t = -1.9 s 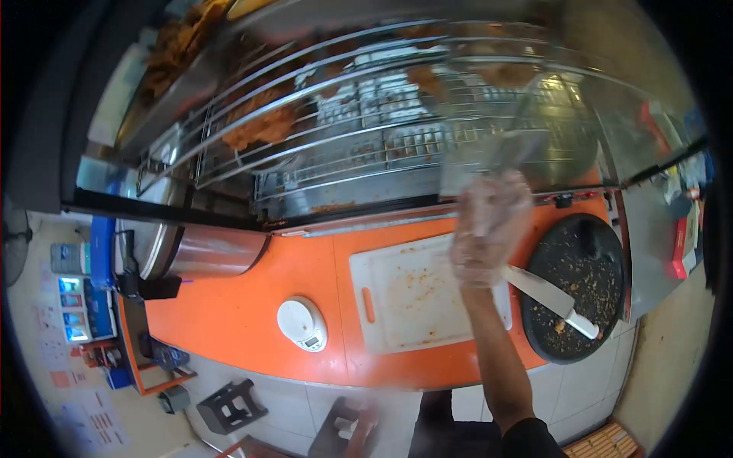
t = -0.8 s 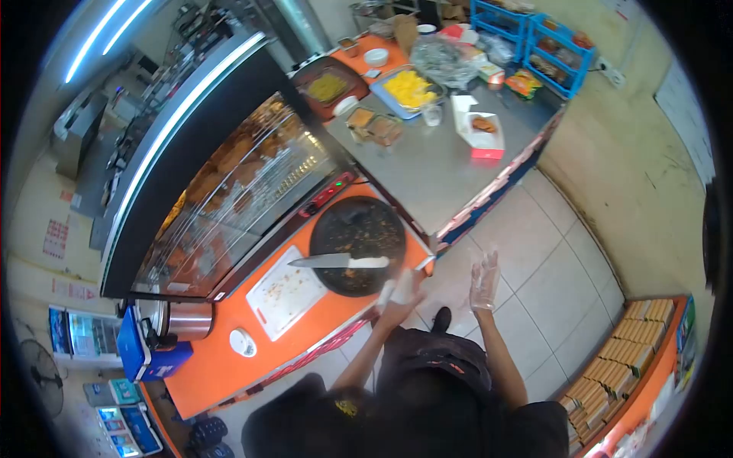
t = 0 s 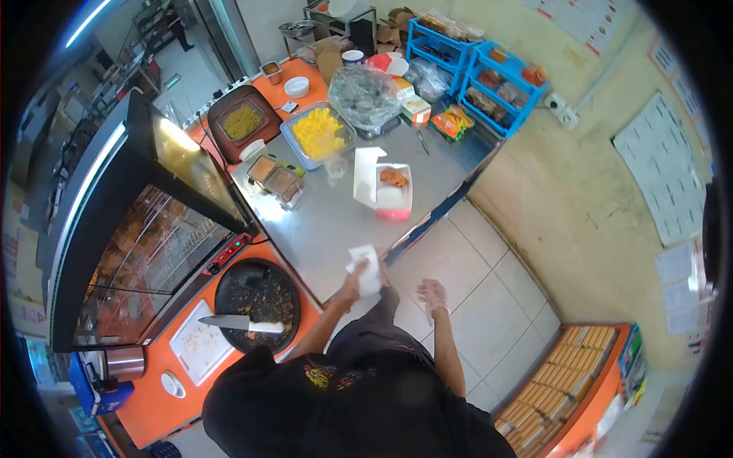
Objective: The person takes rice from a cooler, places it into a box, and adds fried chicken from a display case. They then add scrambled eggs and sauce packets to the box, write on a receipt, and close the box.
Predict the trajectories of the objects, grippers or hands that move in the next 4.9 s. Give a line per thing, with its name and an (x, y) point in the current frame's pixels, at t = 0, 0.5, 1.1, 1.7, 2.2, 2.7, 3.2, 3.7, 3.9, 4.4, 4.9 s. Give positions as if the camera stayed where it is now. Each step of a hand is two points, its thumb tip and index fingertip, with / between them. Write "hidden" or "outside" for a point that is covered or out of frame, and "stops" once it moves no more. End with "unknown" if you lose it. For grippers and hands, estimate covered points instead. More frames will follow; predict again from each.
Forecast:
long printed receipt: (365, 270) (320, 145) (336, 102) (321, 122) (325, 159) (306, 151) (330, 179) (308, 160) (296, 153) (293, 151) (293, 173)
small dark scoop: hidden (337, 127) (337, 127) (337, 127) (337, 127) (337, 127) (337, 127) (335, 135) (334, 139) (333, 146) (335, 134)
left hand: (367, 260)/(381, 256) (287, 137)/(320, 118) (294, 101)/(325, 76) (318, 108)/(311, 110) (298, 148)/(314, 148) (303, 158)/(318, 162) (324, 169)/(323, 171) (294, 154)/(291, 156) (284, 149)/(280, 151) (286, 148)/(275, 153) (288, 169)/(274, 176)
right hand: (427, 278)/(424, 279) (415, 163)/(419, 160) (413, 168)/(416, 169) (327, 110)/(329, 118) (309, 144)/(306, 145) (309, 130)/(304, 121) (319, 159)/(316, 151) (335, 144)/(339, 136) (336, 141)/(339, 138) (335, 151)/(333, 142) (332, 135)/(345, 132)

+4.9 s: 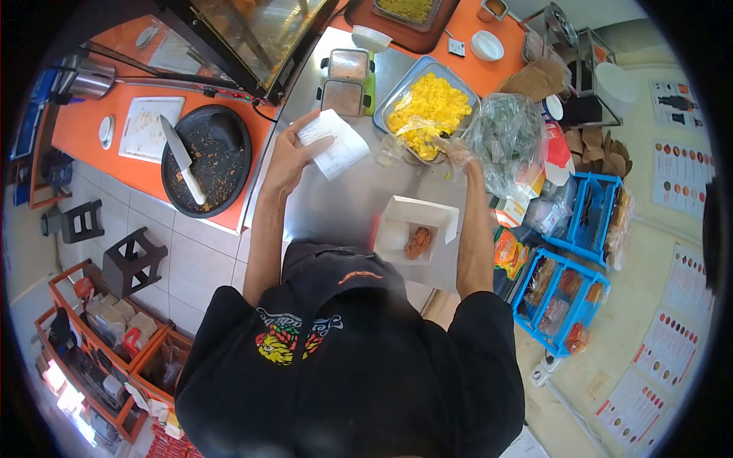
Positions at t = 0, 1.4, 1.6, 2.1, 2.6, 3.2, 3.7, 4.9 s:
long printed receipt: (334, 144) (333, 189) (353, 190) (366, 153) (361, 141) (355, 160) (383, 203) (499, 234)
small dark scoop: (436, 140) (461, 205) (442, 142) stops
green sauce packet: hidden hidden hidden hidden hidden (495, 191) (390, 239) (350, 222)
left hand: (331, 141)/(321, 115) (333, 196)/(340, 189) (351, 193)/(358, 182) (366, 172)/(368, 132) (361, 157)/(360, 124) (356, 176)/(356, 141) (379, 212)/(388, 199) (495, 239)/(502, 228)
right hand: (432, 139)/(444, 153) (450, 221)/(461, 211) (441, 157)/(445, 153) (493, 157)/(499, 155) (505, 149)/(510, 154) (522, 204)/(518, 201) (404, 250)/(407, 247) (433, 257)/(438, 258)

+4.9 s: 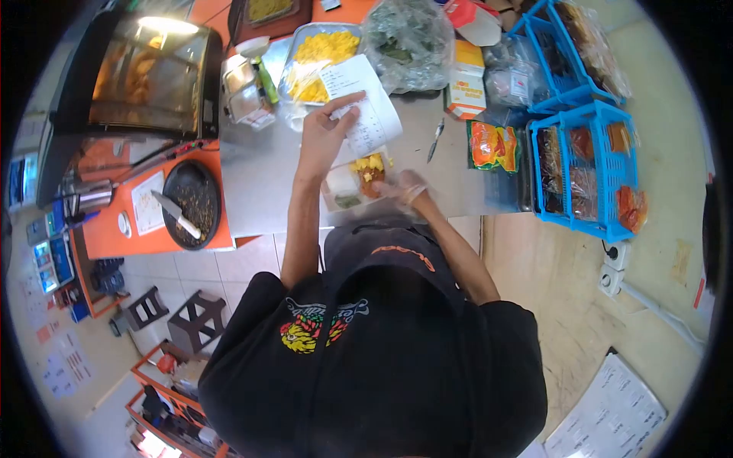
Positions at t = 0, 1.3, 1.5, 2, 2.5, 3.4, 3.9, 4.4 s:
long printed receipt: (362, 105) (484, 186) (473, 187) (448, 149) (410, 144) (333, 138) (324, 177) (329, 176)
orange-brown sauce packet: hidden hidden hidden hidden hidden (396, 171) (381, 188) (398, 185)
left hand: (357, 113)/(363, 98) (478, 194)/(474, 189) (465, 200)/(464, 192) (444, 165)/(443, 156) (410, 155)/(409, 146) (336, 147)/(331, 138) (324, 179)/(317, 173) (336, 186)/(332, 176)
right hand: (384, 182)/(396, 183) (522, 133)/(514, 134) (542, 174)/(535, 179) (554, 187)/(552, 194) (549, 182)/(547, 190) (400, 164)/(401, 158) (378, 184)/(388, 190) (400, 182)/(400, 181)

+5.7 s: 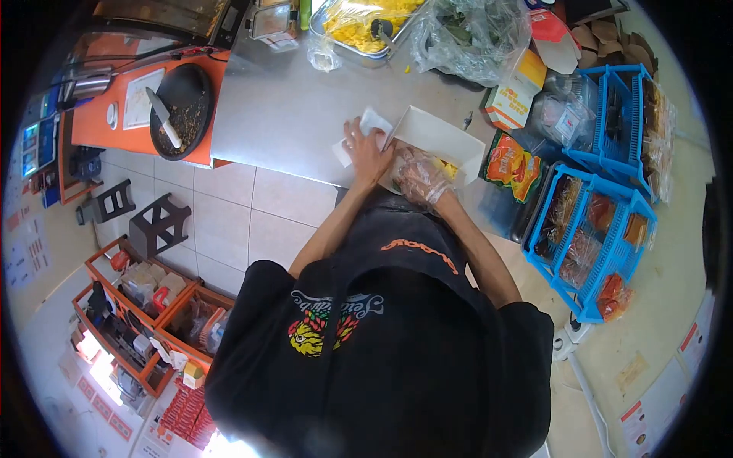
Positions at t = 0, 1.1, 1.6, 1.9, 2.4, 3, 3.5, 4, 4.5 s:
red and white takeaway box: (428, 160) (422, 160) (415, 163) stops
orange-brown sauce packet: (400, 169) hidden hidden (375, 159) hidden hidden hidden (372, 158) (377, 159)
left hand: (392, 145)/(381, 132) (395, 177)/(390, 159) (365, 197)/(369, 181) (388, 171)/(377, 161) (388, 158)/(380, 147) (386, 156)/(383, 141) (391, 153)/(385, 143) (362, 157)/(371, 157) (368, 164)/(369, 166)

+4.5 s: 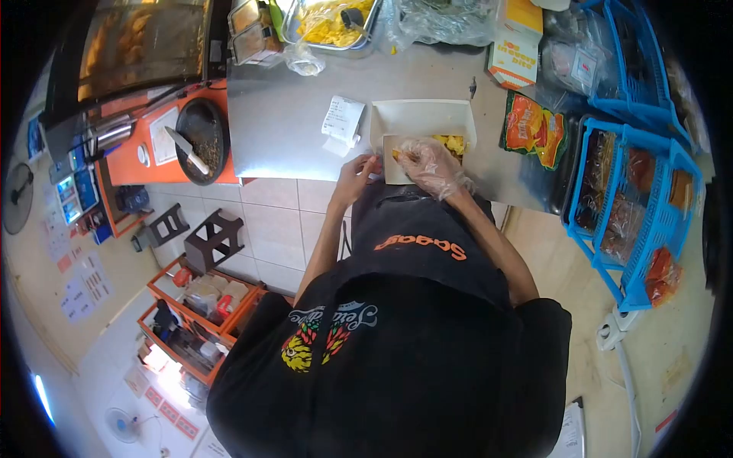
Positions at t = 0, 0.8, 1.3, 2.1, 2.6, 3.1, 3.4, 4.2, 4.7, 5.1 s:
long printed receipt: (342, 119) (342, 119) (338, 121) (332, 115) (315, 125) (304, 112) (287, 100) (278, 109) stops
red and white takeaway box: (421, 145) (363, 160) stops
left hand: (373, 158)/(377, 158) (352, 163)/(355, 154) (347, 154)/(349, 145) (317, 107)/(329, 97) (276, 109)/(308, 102) (259, 96)/(291, 88) (247, 88)/(283, 77) (238, 86)/(256, 72) (235, 84)/(249, 73) (239, 79)/(253, 69)
right hand: (404, 158)/(409, 159) (417, 174)/(424, 161) (414, 167)/(418, 157) (447, 178)/(453, 176) (428, 155)/(431, 149) (339, 170)/(343, 146) (306, 147)/(311, 133) (304, 174)/(304, 173) (314, 193)/(319, 189) (320, 191)/(322, 190)

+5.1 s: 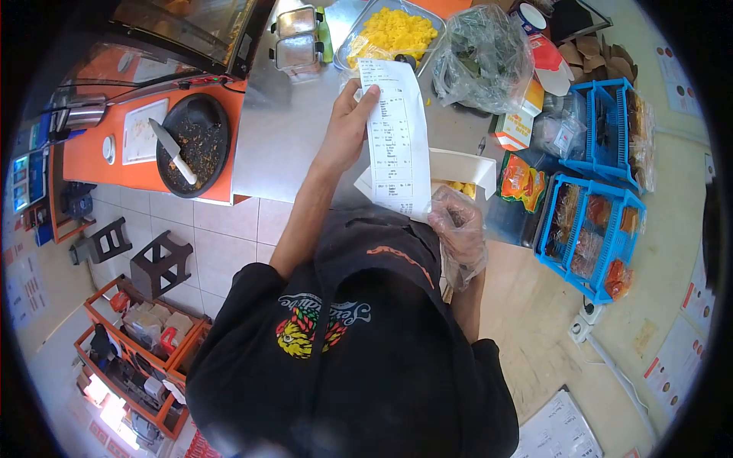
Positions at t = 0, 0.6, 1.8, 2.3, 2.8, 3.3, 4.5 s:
long printed receipt: (396, 137) (400, 146) (468, 180) (411, 148) (388, 132) (384, 108) (364, 108)
left hand: (376, 88)/(381, 84) (372, 95)/(385, 90) (474, 215)/(481, 201) (417, 132)/(428, 121) (392, 117)/(404, 111) (391, 95)/(401, 87) (394, 123)/(381, 129)
right hand: (429, 217)/(430, 216) (421, 211)/(423, 212) (568, 216)/(562, 216) (553, 191)/(550, 189) (586, 216)/(588, 216) (626, 275)/(623, 276) (619, 243)/(624, 248)

